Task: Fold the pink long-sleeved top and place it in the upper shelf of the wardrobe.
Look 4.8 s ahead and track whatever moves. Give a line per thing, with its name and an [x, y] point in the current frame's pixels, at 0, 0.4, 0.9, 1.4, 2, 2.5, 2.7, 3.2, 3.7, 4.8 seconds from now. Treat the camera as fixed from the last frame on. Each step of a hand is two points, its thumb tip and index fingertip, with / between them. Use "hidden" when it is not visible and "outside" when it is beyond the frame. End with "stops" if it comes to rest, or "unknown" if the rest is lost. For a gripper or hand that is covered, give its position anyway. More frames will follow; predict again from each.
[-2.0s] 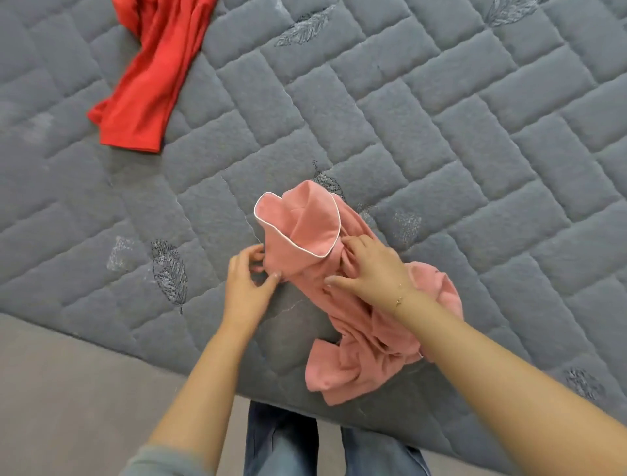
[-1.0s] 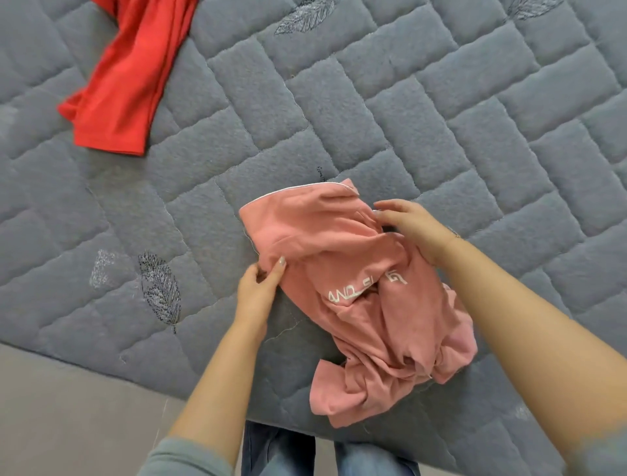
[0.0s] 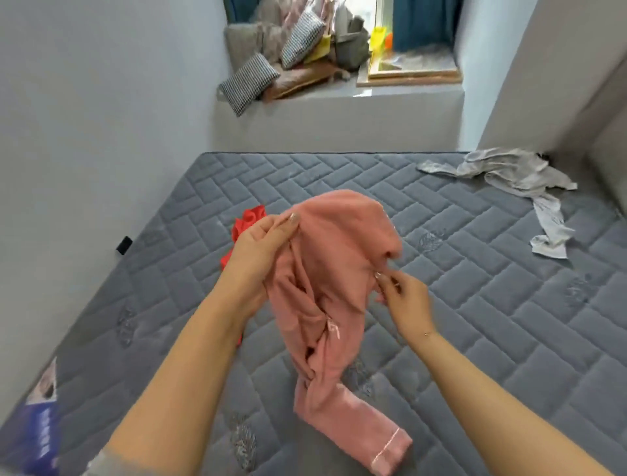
pink long-sleeved top: [328, 294] [327, 264] [447, 325] [427, 297] [386, 175] [409, 314] [413, 310] [401, 188] [394, 348] [394, 353]
left hand: [298, 218]/[307, 220] [240, 162]/[236, 174] [365, 362]/[382, 356] [348, 174]/[352, 178] outside [292, 181]/[292, 193] [281, 142]/[281, 156] [292, 96]/[290, 98] outside [356, 426]/[364, 420]
right hand: [380, 272]/[375, 286] [444, 140]/[423, 159] [521, 70]/[512, 57] [621, 205]/outside outside/[613, 28] [533, 219]/[607, 225] [533, 167]/[577, 187] [575, 125]/[553, 106] outside [431, 451]/[430, 446]

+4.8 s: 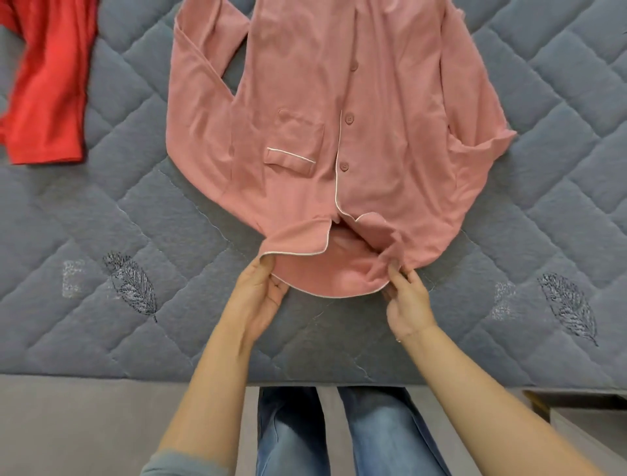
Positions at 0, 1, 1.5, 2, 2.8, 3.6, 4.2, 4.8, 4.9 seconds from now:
pink long-sleeved top: [338, 128] [337, 129] [337, 119] [507, 136] hidden [338, 168] [350, 210] [357, 211] [354, 214]
left hand: [277, 251]/[289, 241] [260, 254]/[269, 232] [272, 242]/[275, 235] outside/[504, 295] unknown
right hand: [385, 261]/[385, 255] [410, 265]/[405, 241] [403, 258]/[379, 234] outside unknown

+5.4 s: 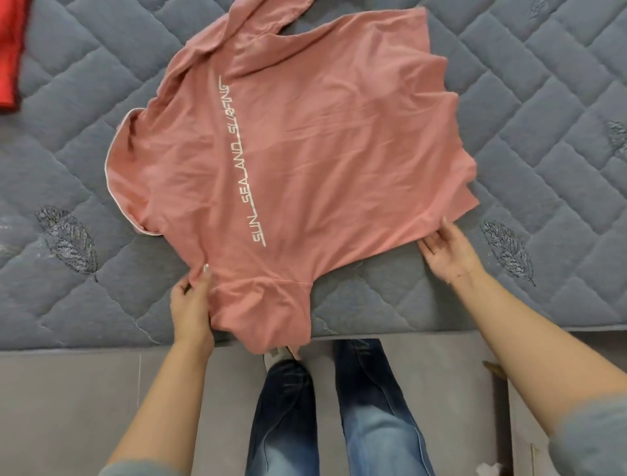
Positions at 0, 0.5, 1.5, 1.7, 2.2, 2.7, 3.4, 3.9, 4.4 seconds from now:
pink long-sleeved top: [304, 162] [315, 162] [315, 164] [315, 164] [310, 159] [305, 169] [306, 165] [337, 166] [297, 162]
left hand: [211, 265]/[201, 269] [180, 267]/[185, 276] [275, 154]/[271, 147] [250, 87]/[239, 80] [133, 51]/[142, 56] [275, 116]/[268, 94] [317, 140]/[299, 115] [433, 95]/[461, 89] [354, 107]/[355, 123]
right hand: [436, 213]/[429, 213] [485, 234]/[487, 234] [373, 178]/[370, 167] [383, 107]/[368, 96] [357, 55]/[365, 26] [333, 100]/[331, 81] [443, 135]/[474, 122] [446, 163]/[447, 144] [407, 185]/[398, 179]

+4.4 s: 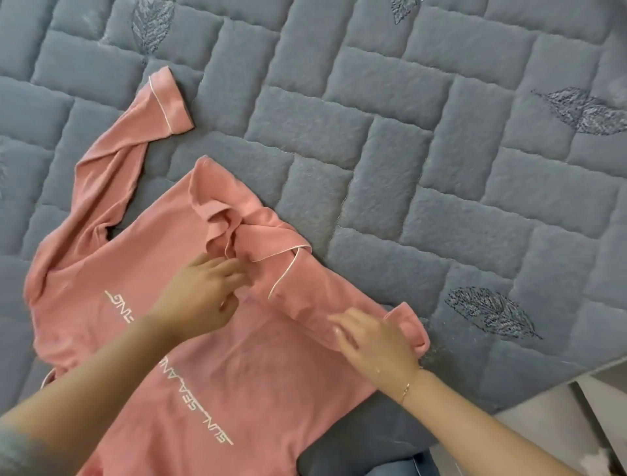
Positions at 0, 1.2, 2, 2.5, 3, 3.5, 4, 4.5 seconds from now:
pink long-sleeved top: [216, 343] [216, 338] [238, 290] [241, 291] [251, 286] [264, 285] [229, 279] [233, 280]
left hand: [229, 293]/[247, 287] [229, 220]/[227, 233] [305, 196]/[296, 169] [269, 107]/[266, 111] [278, 108]/[268, 89] [279, 92]/[269, 68] [343, 220]/[337, 191] [368, 220]/[352, 182]
right hand: [334, 328]/[323, 316] [371, 345]/[366, 331] [364, 292]/[353, 263] [376, 264]/[376, 230] [373, 231]/[388, 210] [336, 178]/[367, 182] [359, 222]/[396, 215] [418, 214]/[423, 238]

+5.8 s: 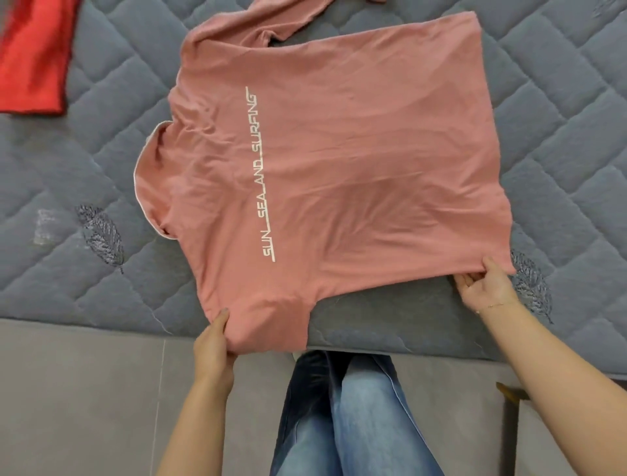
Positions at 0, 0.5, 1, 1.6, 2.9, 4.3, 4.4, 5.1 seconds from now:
pink long-sleeved top: [323, 172] [320, 125] [316, 128] [312, 112] [316, 119] [320, 126] [320, 126] [314, 168]
left hand: [229, 309]/[232, 311] [203, 151]/[213, 159] [246, 265]/[225, 268] [242, 98]/[253, 100] [236, 153]/[240, 157] [197, 223]/[204, 233] [196, 220]/[203, 225] [164, 240]/[167, 234]
right hand: [481, 251]/[475, 250] [477, 134]/[475, 129] [439, 170]/[444, 144] [272, 243]/[272, 227] [495, 94]/[498, 76] [481, 191]/[476, 196] [469, 196]/[462, 206] [486, 215]/[486, 218]

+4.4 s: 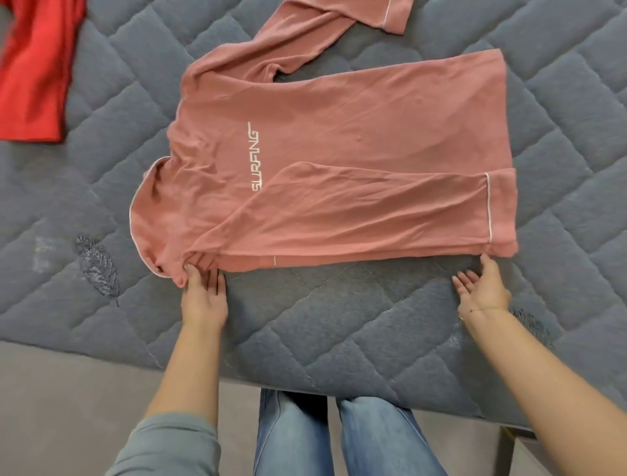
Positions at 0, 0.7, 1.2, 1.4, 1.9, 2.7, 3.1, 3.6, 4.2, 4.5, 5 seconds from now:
pink long-sleeved top: [323, 167] [313, 217] [315, 262] [315, 260] [335, 257] [316, 288] [313, 294] [296, 286] [299, 290] [310, 295] [303, 296]
left hand: [191, 263]/[199, 262] [156, 285]/[159, 279] [181, 335]/[194, 330] [250, 357]/[247, 354] [334, 184]/[341, 164] [296, 302]/[318, 282] [261, 167]/[232, 147] [252, 171]/[245, 172] [203, 287]/[215, 277] [186, 247]/[196, 219] [162, 235]/[160, 215]
right hand: [478, 253]/[470, 260] [493, 283]/[493, 286] [454, 359]/[447, 357] [384, 360]/[381, 363] [450, 204]/[454, 172] [459, 324]/[457, 306] [357, 195]/[354, 188] [343, 65]/[330, 71] [336, 306]/[335, 301] [312, 278]/[324, 276] [354, 307]/[333, 317]

